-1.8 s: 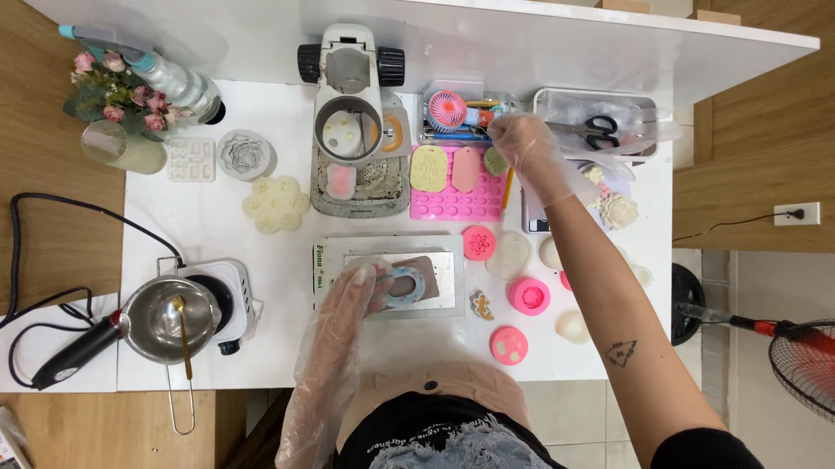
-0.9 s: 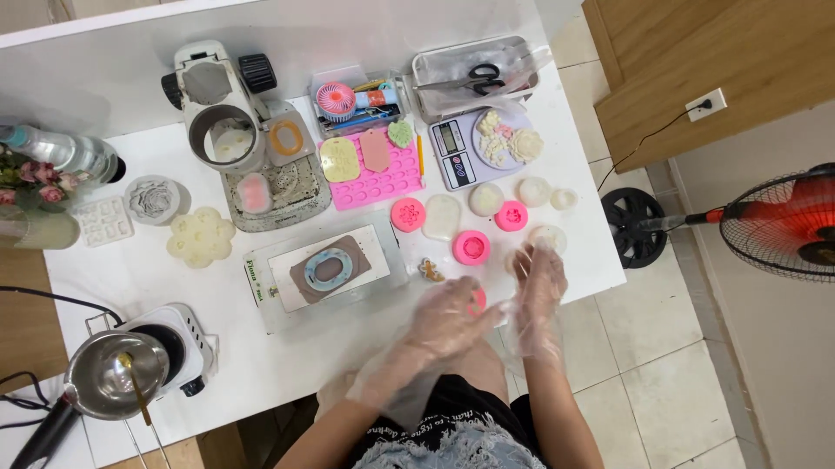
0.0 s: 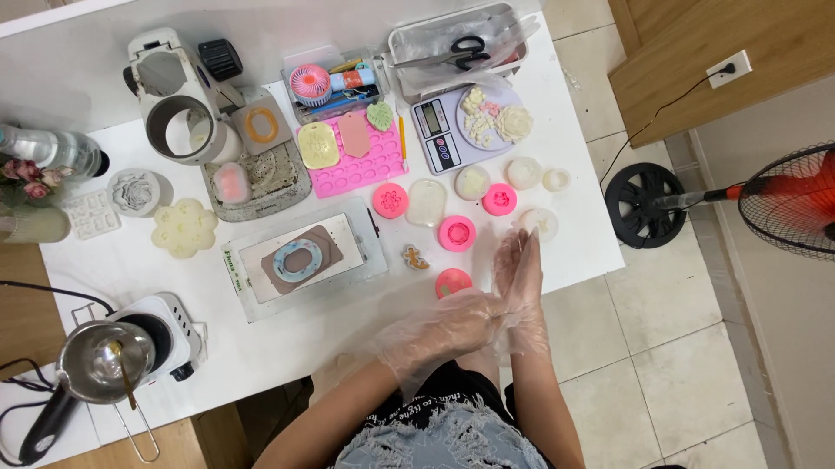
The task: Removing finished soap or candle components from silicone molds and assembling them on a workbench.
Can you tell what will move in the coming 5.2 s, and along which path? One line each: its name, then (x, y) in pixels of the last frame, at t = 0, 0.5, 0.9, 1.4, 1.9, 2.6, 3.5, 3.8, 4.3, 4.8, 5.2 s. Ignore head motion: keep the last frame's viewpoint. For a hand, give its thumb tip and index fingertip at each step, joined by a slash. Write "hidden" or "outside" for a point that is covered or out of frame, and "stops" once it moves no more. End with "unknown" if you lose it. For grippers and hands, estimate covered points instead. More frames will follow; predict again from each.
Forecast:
white wax flower: (514, 124) (514, 124) (514, 124) (512, 122) (513, 129) (558, 109) (332, 274) (259, 326) (205, 344) (214, 321) (217, 321)
left hand: (503, 318)/(500, 316) (489, 285)/(475, 292) (428, 268)/(428, 274) (446, 245)/(447, 251) (445, 244)/(448, 250) (447, 255)/(449, 255) (295, 309)/(316, 281) (234, 348)/(255, 317) (173, 368)/(203, 342) (206, 368)/(237, 348) (218, 351)/(238, 341)
right hand: (537, 232)/(522, 234) (582, 217)/(571, 217) (581, 198)/(565, 202) (499, 146)/(534, 98) (505, 150)/(529, 108) (537, 133)/(571, 83) (316, 332)/(338, 212) (255, 377)/(241, 296) (201, 392)/(169, 329) (210, 367)/(189, 311) (212, 373)/(188, 312)

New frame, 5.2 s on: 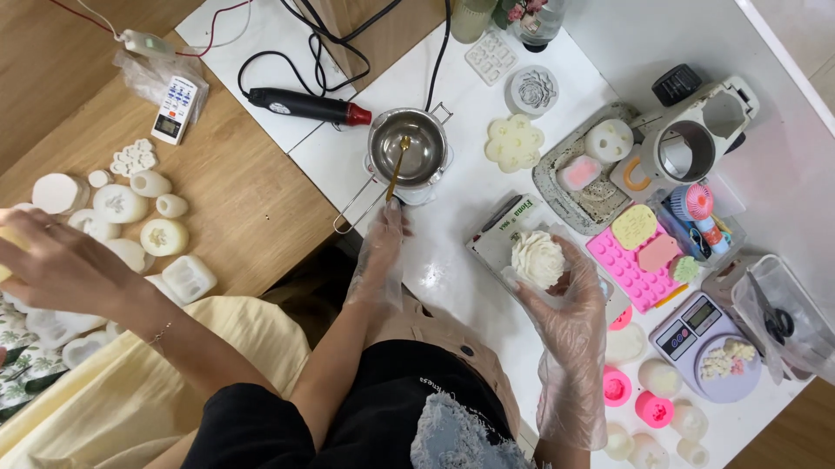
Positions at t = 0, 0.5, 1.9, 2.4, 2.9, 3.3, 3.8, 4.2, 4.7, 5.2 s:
white wax flower: (538, 259) (546, 261) (413, 145) stops
round pink silicone leaf mold: (543, 395) (543, 395) (543, 395) (543, 395) (543, 395) (543, 395) (547, 386) (548, 392) (545, 403) (642, 392)
long gold spoon: (397, 168) (397, 168) hidden (386, 125) (384, 142) (383, 155) stops
left hand: (394, 203)/(404, 212) (383, 198)/(388, 207) (368, 141)/(353, 166) (363, 135)/(350, 154) (460, 169)/(444, 166) (615, 378)/(600, 360) (591, 412)/(587, 387) (618, 421)/(624, 404) (551, 308)/(601, 253) (556, 292)/(605, 251)
right hand: (508, 287)/(549, 237) (515, 292)/(560, 242) (414, 158)/(419, 114) (466, 181)/(476, 143) (597, 311)/(617, 290) (685, 456)/(694, 451) (548, 396)/(590, 390) (545, 403)/(584, 385) (573, 409)/(565, 401) (703, 422)/(674, 400)

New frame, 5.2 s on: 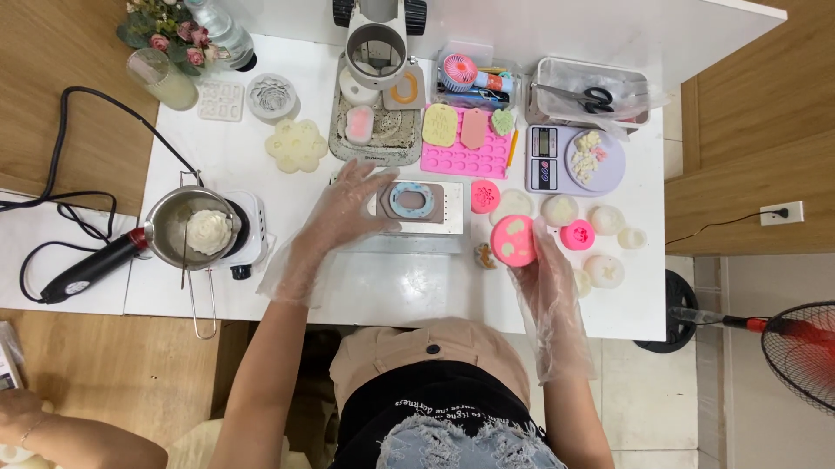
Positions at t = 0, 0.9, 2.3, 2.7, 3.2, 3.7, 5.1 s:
round pink silicone leaf mold: (514, 241) (554, 144) (549, 188) (567, 159) (570, 166) (565, 181) (501, 103)
small pale green wax piece: hidden (600, 111) (588, 161) (577, 142) (589, 150) (566, 181) (507, 122)
left hand: (393, 234)/(395, 176) (562, 106)/(569, 113) (601, 119)/(571, 163) (570, 112)/(567, 147) (572, 117)/(564, 163) (599, 119)/(562, 164) (481, 93)/(504, 99)
right hand: (546, 225)/(527, 227) (701, 103)/(619, 121) (652, 125)/(595, 129) (621, 133)/(583, 125) (640, 142)/(598, 126) (618, 155)/(586, 142) (685, 146)/(654, 154)

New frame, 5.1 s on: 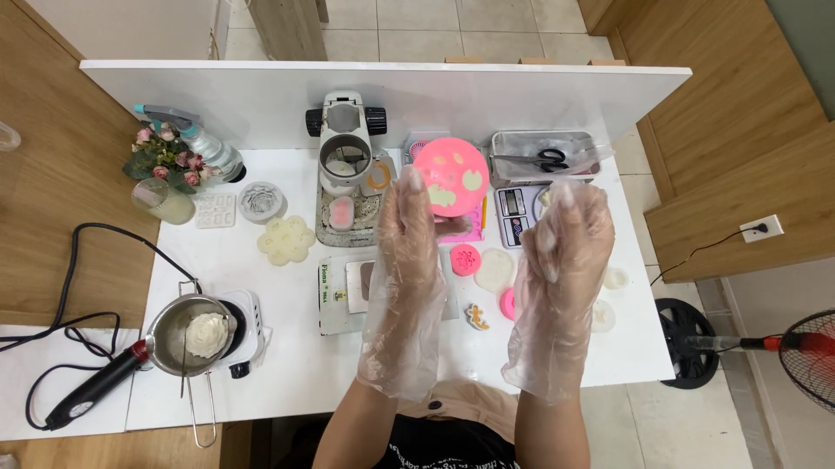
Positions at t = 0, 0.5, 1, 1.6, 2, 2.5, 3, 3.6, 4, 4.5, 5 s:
round pink silicone leaf mold: (449, 176) (467, 166) (464, 181) (470, 187) (477, 189) (486, 209) (485, 191) (475, 200) (478, 208) (485, 211) (485, 214)
small pale green wax piece: (441, 195) (463, 194) (472, 208) (488, 214) (479, 219) (469, 224) (483, 173) (472, 179) (483, 197) (503, 211) hidden
left hand: (411, 178)/(436, 178) (429, 186)/(451, 184) (440, 201)/(459, 217) (471, 222)/(466, 221) (475, 222)/(469, 222) (441, 193)/(455, 215) (485, 217)/(477, 197) (436, 188)/(468, 182) (448, 207)/(470, 225) (484, 226)/(486, 250) (492, 235)/(483, 255)
right hand: (577, 197)/(561, 205) (451, 233)/(541, 180) (454, 232)/(500, 177) (474, 221)/(502, 176) (486, 221)/(505, 187) (527, 199)/(521, 167) (513, 192)/(552, 160) (465, 223)/(498, 180) (463, 236)/(508, 186) (495, 223)/(523, 185) (510, 223)/(526, 183)

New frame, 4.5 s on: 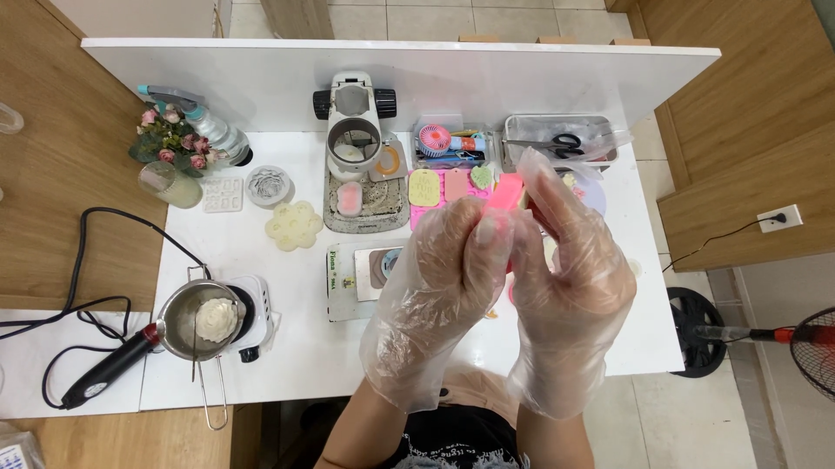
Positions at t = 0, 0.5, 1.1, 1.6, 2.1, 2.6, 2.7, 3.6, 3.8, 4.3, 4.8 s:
round pink silicone leaf mold: (505, 198) (504, 201) (510, 202) (493, 202) (449, 207) (390, 240) (383, 243) (358, 271) (358, 273) (356, 269) (405, 253)
small pale green wax piece: (523, 198) hidden hidden (534, 198) (516, 193) (473, 242) (468, 245) (431, 256) (417, 251) stops
left hand: (504, 214)/(505, 239) (512, 223)/(501, 243) (519, 222)/(500, 238) (480, 195)/(482, 211) (412, 193)/(435, 193) (379, 226)/(400, 218) (378, 232)/(399, 224) (318, 300)/(341, 295) (315, 304)/(339, 300) (350, 262)/(379, 262) (366, 249)/(399, 251)
right hand: (513, 210)/(546, 171) (530, 210)/(549, 169) (532, 207)/(561, 171) (562, 184)/(560, 154) (544, 178)/(523, 166) (499, 228)/(479, 225) (497, 232)/(474, 230) (434, 249)/(441, 238) (416, 249)/(423, 239) (415, 242)/(425, 233) (465, 219)/(439, 223)

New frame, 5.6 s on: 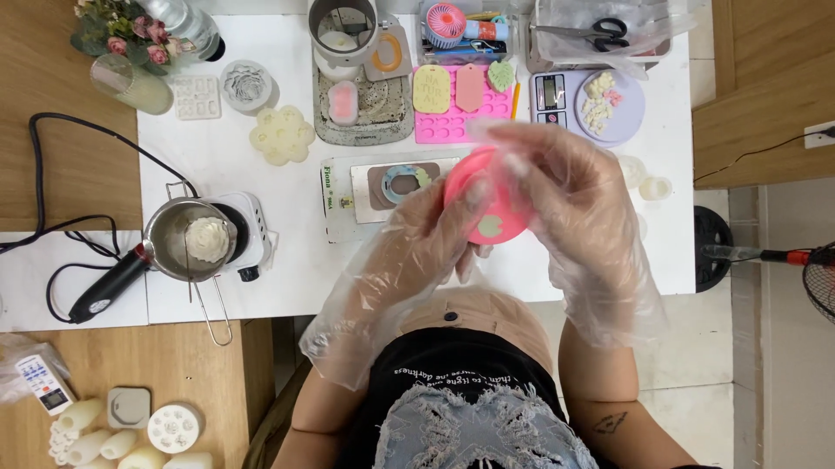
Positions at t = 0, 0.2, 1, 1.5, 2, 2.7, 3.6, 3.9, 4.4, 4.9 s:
round pink silicone leaf mold: (488, 197) (444, 156) (462, 122) (462, 124) (488, 138) (484, 161) (520, 131) (524, 148) (520, 157) (533, 169)
left hand: (487, 183)/(505, 182) (425, 154)/(461, 180) (450, 144)/(461, 106) (473, 161)/(476, 117) (470, 148)/(495, 117) (481, 155)/(497, 147) (477, 98)/(497, 105) (494, 96)/(514, 101) (511, 121)/(520, 130) (544, 134)/(531, 154)
right hand: (507, 161)/(500, 128) (578, 140)/(586, 116) (500, 181)/(542, 132) (539, 160)/(534, 124) (548, 136)/(517, 143) (529, 161)/(515, 164) (524, 152)/(565, 97) (511, 157)/(550, 108) (529, 172)/(566, 128) (544, 170)/(572, 136)

